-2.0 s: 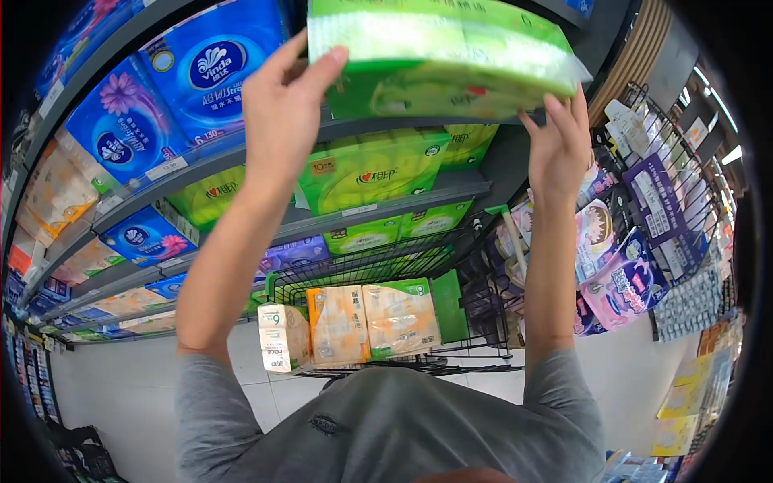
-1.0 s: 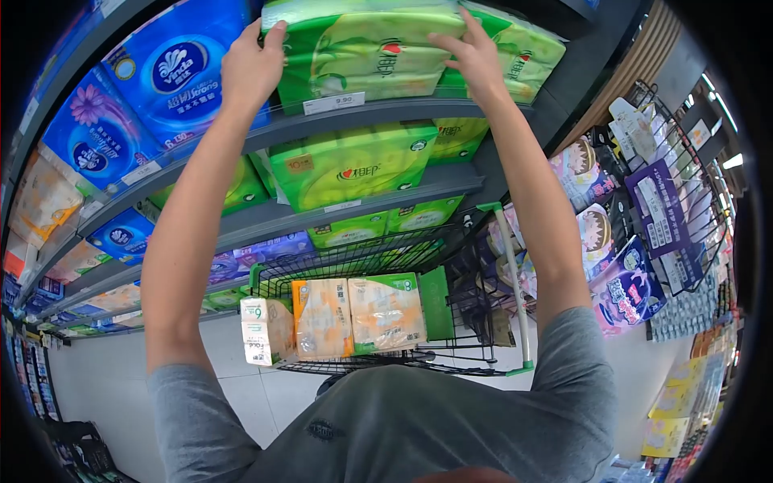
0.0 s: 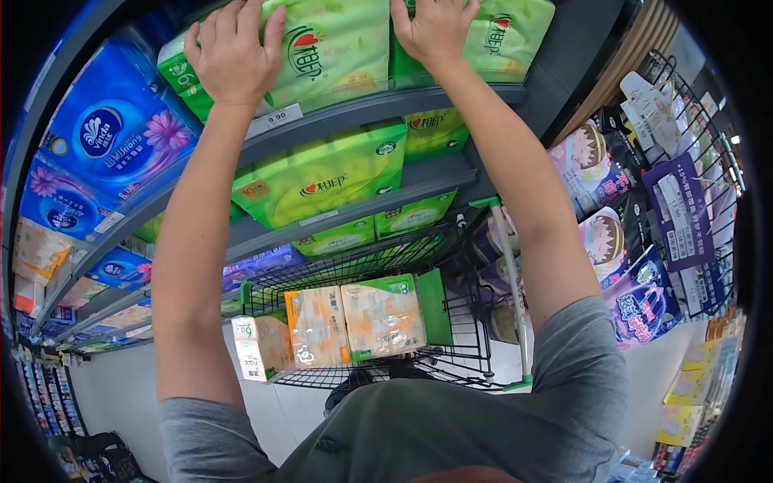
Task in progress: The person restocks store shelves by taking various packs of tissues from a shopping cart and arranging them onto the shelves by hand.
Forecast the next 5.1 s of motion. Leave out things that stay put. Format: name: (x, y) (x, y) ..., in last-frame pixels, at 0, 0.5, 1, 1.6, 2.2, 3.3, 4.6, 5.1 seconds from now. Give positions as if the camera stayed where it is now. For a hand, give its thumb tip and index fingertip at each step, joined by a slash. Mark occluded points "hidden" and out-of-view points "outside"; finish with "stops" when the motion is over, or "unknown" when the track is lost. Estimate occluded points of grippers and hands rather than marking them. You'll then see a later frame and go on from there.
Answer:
green tissue multipack: (302, 54) (268, 53) (268, 53) hidden hidden hidden hidden hidden
black wire shopping cart with green trim: (380, 312) (380, 312) (380, 312) (375, 321) (400, 320) (404, 361) (431, 371) (431, 371)
beige tissue 6-pack with green corner: (261, 347) (261, 347) (261, 347) (261, 347) (261, 347) (261, 347) (303, 393) (305, 396)
left hand: (281, 14)/outside (253, 76)/(243, 42) (302, 400)/(300, 396) (309, 383)/(305, 375) (382, 385)/(380, 389) (393, 430)/(380, 423) (289, 423)/(270, 415) (307, 405)/(291, 397)
right hand: (399, 0)/outside (390, 1)/outside (202, 375)/(180, 364) (266, 464)/(261, 453) outside (548, 375)/(556, 373) (454, 414)/(459, 406) (320, 437)/(322, 442)

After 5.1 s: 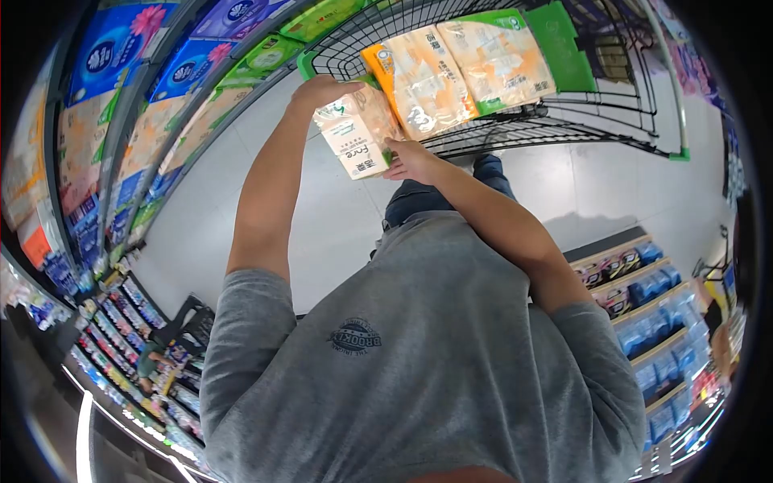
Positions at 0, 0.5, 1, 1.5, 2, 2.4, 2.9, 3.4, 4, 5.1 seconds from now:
beige tissue 6-pack with green corner: (360, 130) (347, 126) (343, 96) (373, 54) outside hidden hidden hidden hidden hidden
left hand: (362, 90)/(338, 95) (364, 90)/(360, 102) (332, 75)/(335, 88) (215, 115)/(238, 72) (67, 213)/(27, 179) unknown
right hand: (383, 137)/(386, 154) (385, 134)/(381, 152) (363, 164)/(370, 162) (391, 170)/(376, 134) (102, 101)/(121, 38) unknown

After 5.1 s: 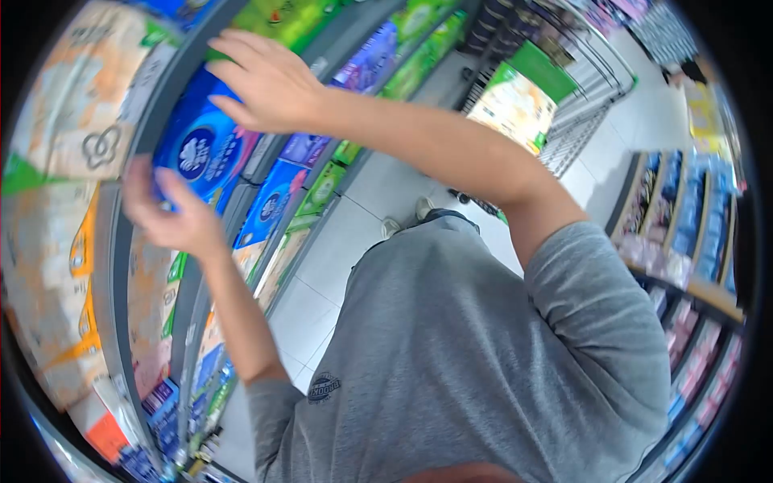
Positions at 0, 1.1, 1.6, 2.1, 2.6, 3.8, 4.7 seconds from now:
beige tissue 6-pack with orange corner: (501, 121) (501, 121) (501, 121) (501, 121) (501, 139) (506, 143) (293, 250)
left hand: (180, 164)/(157, 159) (525, 206)/(519, 194) (458, 240)/(449, 238) (493, 180)/(485, 176) (476, 152)/(457, 145) (498, 106)/(481, 117) (332, 373)/(293, 359)
right hand: (228, 96)/(225, 64) (574, 231)/(571, 230) (559, 273)/(558, 276) (564, 161)/(558, 161) (522, 156)/(522, 164) (542, 143)/(522, 142) (381, 289)/(354, 272)

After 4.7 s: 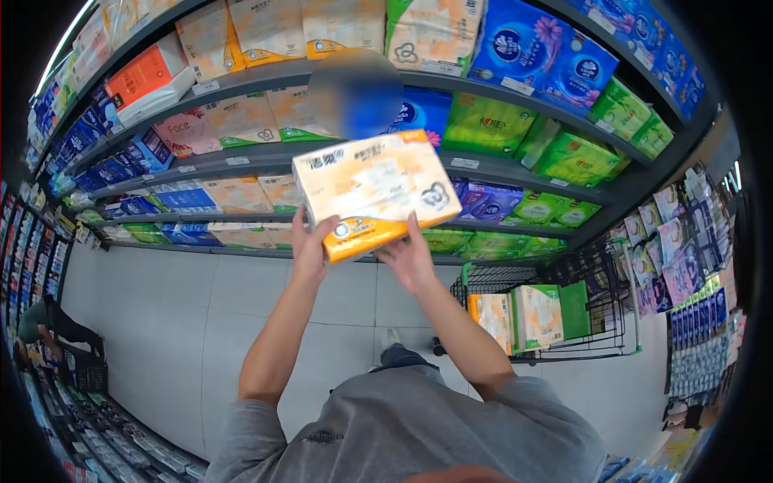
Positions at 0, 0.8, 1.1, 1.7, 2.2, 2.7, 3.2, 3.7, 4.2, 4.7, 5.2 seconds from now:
beige tissue 6-pack with orange corner: (374, 193) (300, 32) (302, 34) (330, 31) (340, 14) (338, 18) (321, 37) (336, 25) stops
left hand: (336, 220)/(312, 208) (277, 40)/(272, 29) (294, 39)/(291, 25) (315, 42)/(314, 31) (314, 43)/(311, 25) (320, 30)/(299, 19) (326, 34)/(315, 25) (263, 303)/(261, 303) (379, 247)/(375, 251) (482, 329)/(476, 331) (474, 323)/(469, 326)
right hand: (419, 215)/(399, 219) (337, 3)/outside (341, 15)/outside (358, 19)/outside (356, 24)/(376, 8) (356, 28)/(378, 9) (353, 54)/(360, 31) (394, 374)/(401, 378) (476, 338)/(470, 340) (504, 324)/(508, 326) (505, 316)/(498, 327)

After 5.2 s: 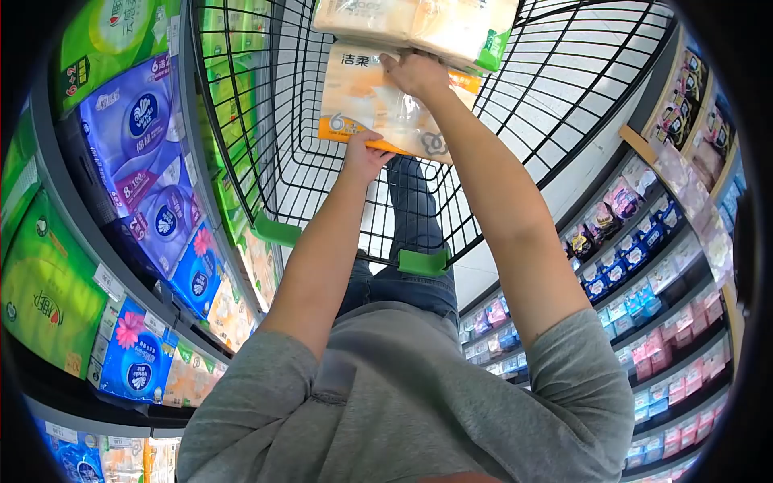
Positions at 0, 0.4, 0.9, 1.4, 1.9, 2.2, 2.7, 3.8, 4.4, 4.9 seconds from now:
beige tissue 6-pack with orange corner: (393, 103) (377, 111) (246, 305) (199, 465) (199, 477) (220, 481) (218, 478) (187, 467) stops
left hand: (378, 134)/(381, 129) (362, 150)/(363, 138) (259, 312)/(245, 274) (226, 444)/(203, 436) (213, 455)/(206, 450) outside (214, 472)/(210, 471) (190, 451)/(183, 444) (192, 448)/(190, 447) (304, 308)/(304, 302)
right hand: (384, 57)/(405, 62) (382, 64)/(397, 72) (331, 384)/(344, 334) (250, 441)/(232, 423) outside/(206, 477) (226, 474)/(204, 470) outside (188, 458)/(182, 474) (188, 447)/(183, 461) (312, 303)/(316, 288)

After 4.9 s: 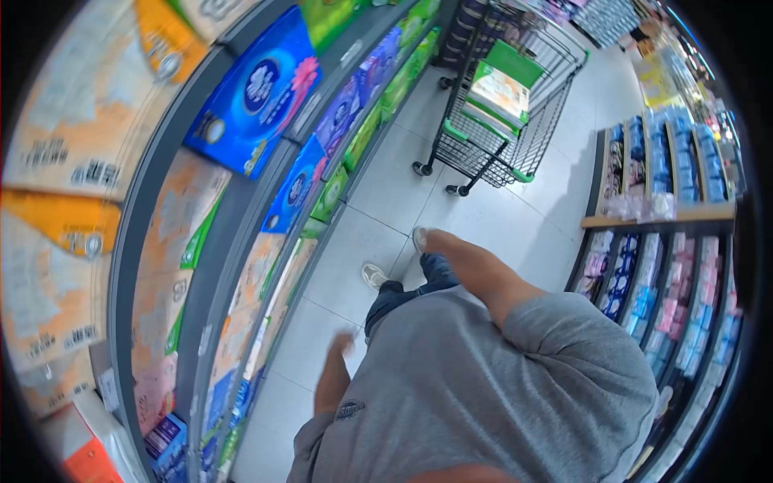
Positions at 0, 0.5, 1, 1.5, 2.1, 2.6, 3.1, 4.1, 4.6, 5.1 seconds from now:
beige tissue 8-pack with green corner: (500, 93) (500, 93) (500, 93) (500, 93) (500, 93) (499, 95) (500, 95) (513, 83) (510, 93) (391, 170)
left hand: (350, 326)/(347, 325) (336, 289)/(333, 295) (535, 203)/(528, 194) (399, 239)/(395, 246) (401, 223)/(395, 226) (441, 137)/(437, 140) (478, 88)/(465, 87) (501, 83)/(484, 70) (507, 49)/(486, 49) (378, 210)/(322, 178)
right hand: (414, 251)/(418, 242) (508, 259)/(509, 263) (544, 231)/(544, 236) (520, 212)/(519, 219) (503, 116)/(497, 131) (505, 104)/(495, 112) (504, 106)/(494, 118) (523, 111)/(511, 107) (539, 123)/(516, 119) (457, 161)/(444, 135)

